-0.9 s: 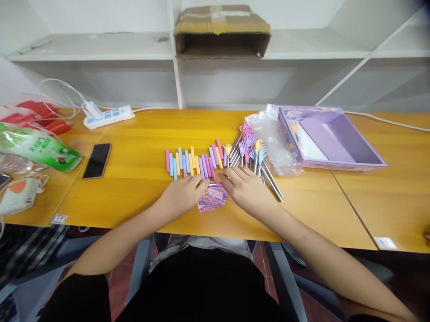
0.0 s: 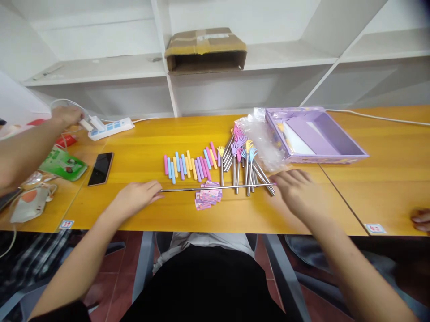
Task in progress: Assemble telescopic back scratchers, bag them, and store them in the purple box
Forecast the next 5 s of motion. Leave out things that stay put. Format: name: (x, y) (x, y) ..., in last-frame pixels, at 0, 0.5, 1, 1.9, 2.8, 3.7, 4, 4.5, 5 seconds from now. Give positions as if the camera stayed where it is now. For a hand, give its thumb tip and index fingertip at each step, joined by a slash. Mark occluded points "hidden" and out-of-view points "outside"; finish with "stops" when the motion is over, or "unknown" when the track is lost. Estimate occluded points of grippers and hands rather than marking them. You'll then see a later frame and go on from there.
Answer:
pink telescopic back scratcher with grip: (212, 188) (218, 193) (222, 202) (218, 200) (207, 214) (218, 195) (217, 194) (218, 195) (222, 200)
left hand: (161, 194)/(154, 195) (147, 195)/(147, 199) (153, 202)/(151, 200) (158, 202)/(157, 202) (201, 216)/(202, 215) (146, 196)/(146, 202) (145, 196)/(144, 202) (146, 196)/(147, 200) (160, 203)/(160, 207)
right hand: (279, 183)/(271, 181) (295, 190)/(287, 183) (300, 203)/(290, 192) (286, 202)/(278, 193) (216, 216)/(210, 210) (299, 191)/(288, 185) (292, 190)/(290, 186) (293, 192)/(291, 187) (288, 195)/(278, 191)

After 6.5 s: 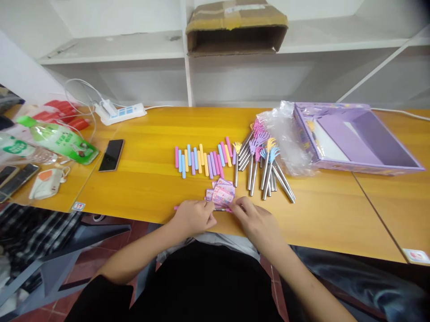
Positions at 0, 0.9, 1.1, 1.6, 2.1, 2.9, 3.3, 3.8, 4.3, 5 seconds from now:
pink telescopic back scratcher with grip: (216, 210) (235, 200) (233, 201) (240, 204) (222, 204) (217, 197) (202, 146) (200, 149) (203, 154) (213, 164)
left hand: (207, 213)/(207, 213) (153, 194)/(153, 198) (153, 194)/(152, 198) (154, 196)/(153, 200) (197, 208)/(195, 208) (213, 199)/(207, 198) (196, 151)/(198, 154) (196, 156)/(196, 155) (199, 159)/(199, 158) (216, 180)/(217, 177)
right hand: (240, 209)/(232, 207) (332, 208)/(327, 199) (326, 213)/(321, 202) (359, 213)/(345, 207) (270, 200)/(268, 203) (244, 195)/(247, 197) (292, 138)/(285, 144) (295, 147)/(309, 143) (296, 151)/(305, 143) (228, 176)/(225, 174)

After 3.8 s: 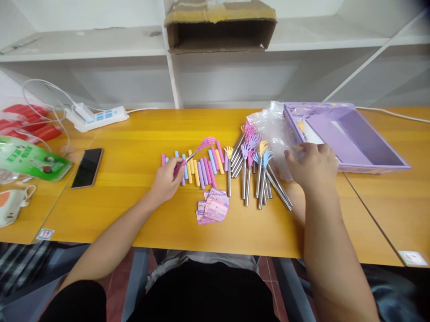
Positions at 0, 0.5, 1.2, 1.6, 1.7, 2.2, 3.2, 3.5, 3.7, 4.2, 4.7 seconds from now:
pink telescopic back scratcher with grip: (189, 158) (192, 164) (204, 176) (214, 178) (216, 181) (262, 162) (222, 188) (217, 186) (203, 170) (197, 176) (190, 175)
clear plastic sleeve bag: hidden hidden (193, 153) (187, 169) (187, 171) (161, 152) (167, 155) (159, 151) (150, 149) (162, 154) (173, 165)
left hand: (184, 167)/(185, 165) (188, 171)/(188, 169) (208, 195)/(209, 190) (213, 204)/(211, 206) (214, 207)/(211, 209) (190, 174)/(191, 178) (195, 174)/(194, 173) (189, 170)/(187, 172) (173, 157)/(174, 161) (191, 171)/(191, 176) (201, 182)/(201, 185)
right hand: (288, 151)/(301, 146) (289, 156)/(297, 147) (220, 190)/(217, 187) (216, 186)/(216, 183) (215, 186)/(214, 185) (264, 159)/(256, 161) (222, 189)/(223, 199) (221, 189)/(216, 189) (228, 182)/(223, 176) (222, 206)/(226, 195) (217, 199)/(220, 194)

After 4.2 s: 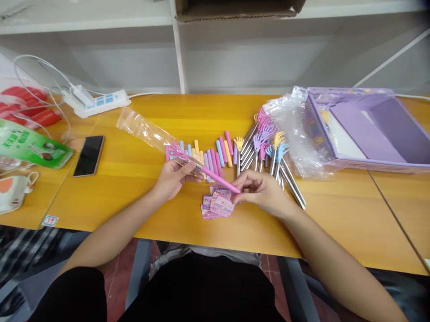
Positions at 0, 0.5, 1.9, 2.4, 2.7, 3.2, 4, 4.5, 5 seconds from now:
pink telescopic back scratcher with grip: (204, 169) (196, 168) (199, 168) (201, 169) (210, 200) (212, 225) (209, 244) stops
clear plastic sleeve bag: (165, 143) (178, 156) (192, 156) (193, 155) (207, 188) (213, 227) (210, 231) stops
pink printed label card: (222, 205) (222, 205) hidden hidden hidden (223, 198) (228, 190) (225, 188) (223, 188)
left hand: (197, 164)/(196, 168) (208, 176)/(208, 179) (222, 204)/(219, 202) (219, 203)/(219, 205) (202, 173)/(203, 164) (215, 190)/(213, 182) (218, 196)/(213, 210) (218, 193)/(223, 201) (220, 208)/(222, 203)
right hand: (230, 202)/(235, 190) (225, 195)/(228, 189) (222, 198)/(224, 185) (221, 196)/(220, 192) (223, 233)/(227, 234) (227, 206)/(232, 199) (231, 195)/(240, 198) (227, 193)/(225, 191) (225, 192)/(225, 183)

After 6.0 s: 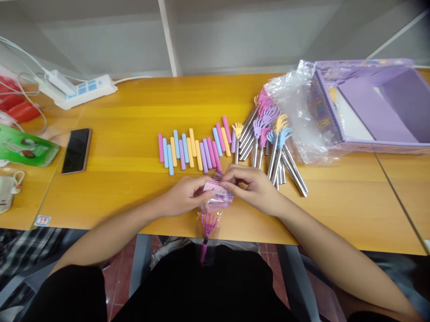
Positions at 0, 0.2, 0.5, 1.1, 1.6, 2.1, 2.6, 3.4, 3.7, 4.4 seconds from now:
pink telescopic back scratcher with grip: (206, 238) (207, 238) (208, 238) (209, 236) (208, 236) (208, 237) (209, 236) (213, 224) (224, 181) hidden
clear plastic sleeve bag: (208, 224) (210, 224) (210, 223) (212, 222) (211, 223) (211, 223) (212, 223) (214, 221) (217, 171) hidden
pink printed label card: (217, 190) (218, 189) (218, 191) (218, 195) (217, 197) (217, 193) (218, 195) (209, 176) (184, 132) hidden
left hand: (217, 196)/(217, 192) (216, 196)/(219, 179) (214, 195)/(217, 188) (217, 203)/(221, 182) (217, 207)/(216, 198) (216, 202)/(219, 192) (213, 204)/(219, 193) (211, 209)/(208, 163) (195, 169)/(188, 141) (197, 170)/(200, 157)
right hand: (221, 184)/(223, 189) (223, 180)/(227, 187) (223, 179)/(226, 187) (224, 178)/(226, 185) (220, 190)/(225, 193) (217, 203)/(217, 191) (219, 209)/(217, 195) (232, 230)/(219, 202) (231, 209)/(232, 199) unknown

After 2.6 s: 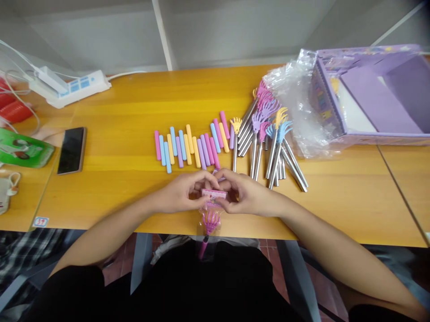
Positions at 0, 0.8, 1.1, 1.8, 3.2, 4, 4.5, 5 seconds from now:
pink telescopic back scratcher with grip: (207, 234) (210, 222) (221, 177) hidden (349, 94) stops
clear plastic sleeve bag: (210, 222) (211, 220) (214, 168) hidden (348, 89) stops
pink printed label card: (214, 193) (204, 174) (179, 129) hidden (348, 51) stops
pink handle grip: (158, 146) (158, 146) (158, 146) (158, 146) (156, 143) (175, 142) (193, 161) (191, 160)
metal scratcher rod with pink claw: (259, 153) (259, 153) (259, 153) (259, 153) (267, 151) (306, 138) (278, 139) (252, 139)
left hand: (212, 201)/(217, 190) (209, 207)/(206, 159) (191, 167)/(183, 138) (194, 167)/(197, 154) (156, 148)/(152, 135) (176, 147)/(179, 138) (194, 165)/(201, 159) (191, 163)/(200, 156)
right hand: (218, 207)/(215, 192) (231, 227)/(217, 200) (229, 206)/(230, 196) unknown

